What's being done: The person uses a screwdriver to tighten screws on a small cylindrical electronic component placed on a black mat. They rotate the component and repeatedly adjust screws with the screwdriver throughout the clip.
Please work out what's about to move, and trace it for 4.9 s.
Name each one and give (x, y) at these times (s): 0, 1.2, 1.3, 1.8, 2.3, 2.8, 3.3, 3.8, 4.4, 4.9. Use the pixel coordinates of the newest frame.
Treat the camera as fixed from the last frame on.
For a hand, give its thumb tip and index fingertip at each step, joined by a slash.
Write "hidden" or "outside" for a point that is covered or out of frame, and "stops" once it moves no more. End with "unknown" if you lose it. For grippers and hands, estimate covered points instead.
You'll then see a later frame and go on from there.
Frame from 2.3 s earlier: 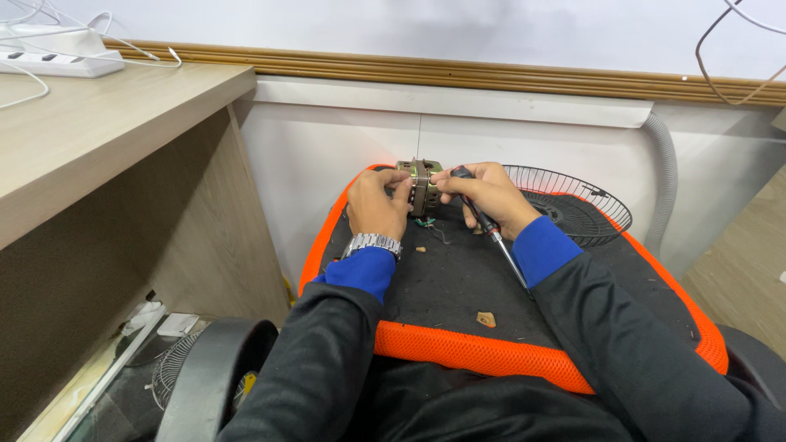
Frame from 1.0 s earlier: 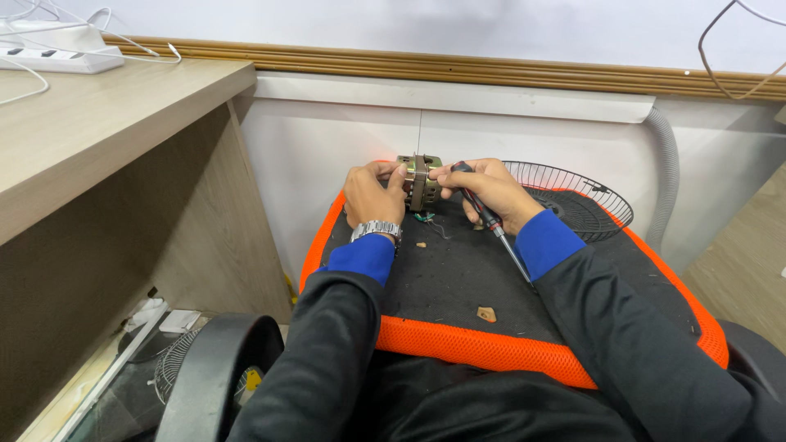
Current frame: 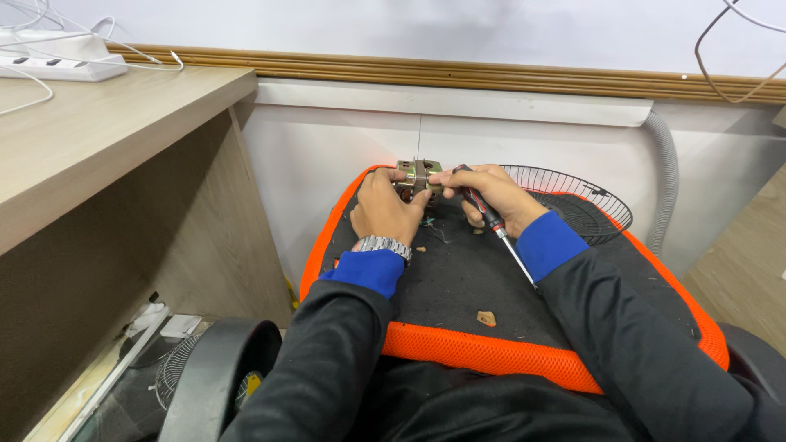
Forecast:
screwdriver with black and red handle: (496, 226) (498, 225) (498, 225) (488, 191) (469, 182) (497, 140) (493, 146) (489, 150) (487, 145) (481, 144)
left hand: (427, 193)/(398, 178) (437, 197)/(401, 174) (437, 197)/(400, 175) (431, 189)/(393, 169) (431, 190)/(392, 172) (430, 185)/(391, 167) (431, 181)/(389, 166) (431, 180)/(389, 167) (429, 175)/(388, 164) (429, 176)/(384, 161)
right hand: (444, 178)/(447, 192) (450, 174)/(432, 177) (450, 175)/(434, 177) (523, 141)/(508, 137) (474, 155)/(484, 108) (508, 127)/(559, 98) (508, 136)/(554, 113) (505, 141)/(546, 124) (513, 132)/(542, 109) (516, 132)/(538, 108)

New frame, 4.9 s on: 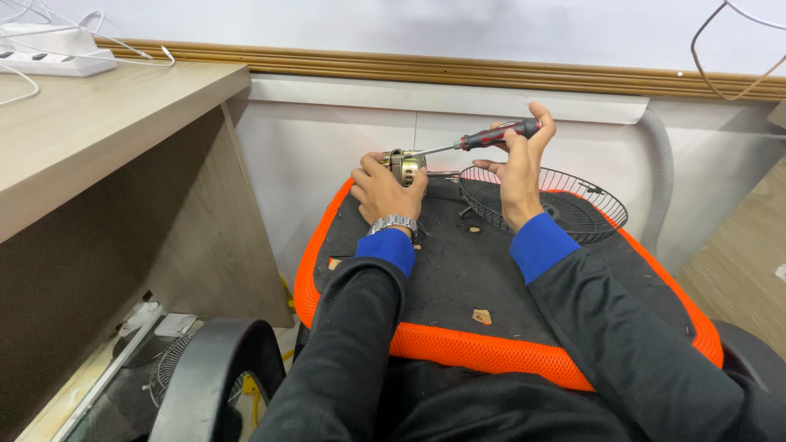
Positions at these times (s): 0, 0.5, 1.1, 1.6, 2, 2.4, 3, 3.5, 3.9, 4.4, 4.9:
screwdriver with black and red handle: (475, 140) (475, 140) (477, 140) (477, 145) (477, 143) (478, 146) (477, 145) (476, 144) (485, 149) stops
left hand: (423, 173)/(377, 158) (424, 175)/(378, 159) (428, 174)/(378, 159) (429, 178)/(379, 160) (430, 177)/(379, 160) (431, 179)/(381, 161) (429, 180)/(381, 161) (429, 180)/(382, 164) (423, 202)/(394, 160) (399, 182)/(387, 152) (399, 184)/(392, 167)
right hand: (510, 128)/(533, 104) (509, 124)/(528, 100) (507, 127)/(519, 110) (505, 128)/(519, 117) (505, 128)/(522, 113) (503, 130)/(521, 112) (513, 131)/(524, 111) (511, 134)/(525, 111) (518, 133)/(532, 121) (518, 138)/(531, 129) (518, 143)/(531, 122)

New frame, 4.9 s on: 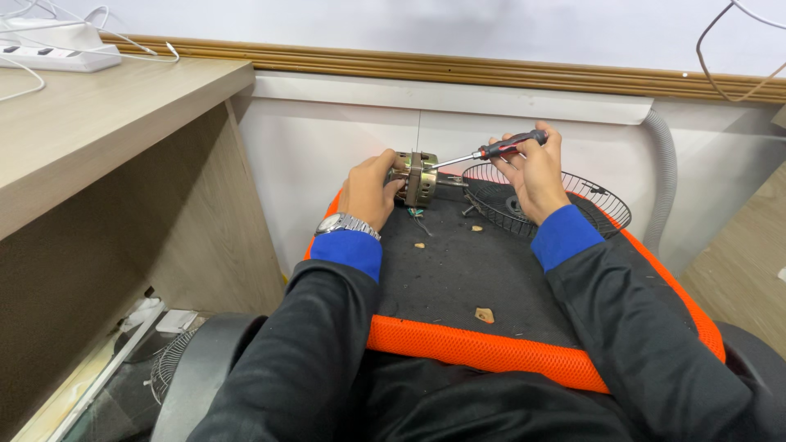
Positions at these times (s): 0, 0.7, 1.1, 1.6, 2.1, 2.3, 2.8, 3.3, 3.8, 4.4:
right hand: (522, 143)/(535, 122) (519, 133)/(536, 123) (519, 129)/(536, 122) (520, 135)/(535, 125) (528, 131)/(543, 116) (524, 129)/(539, 112) (521, 126)/(536, 112) (517, 131)/(535, 122) (528, 135)/(540, 125) (528, 136)/(541, 117)

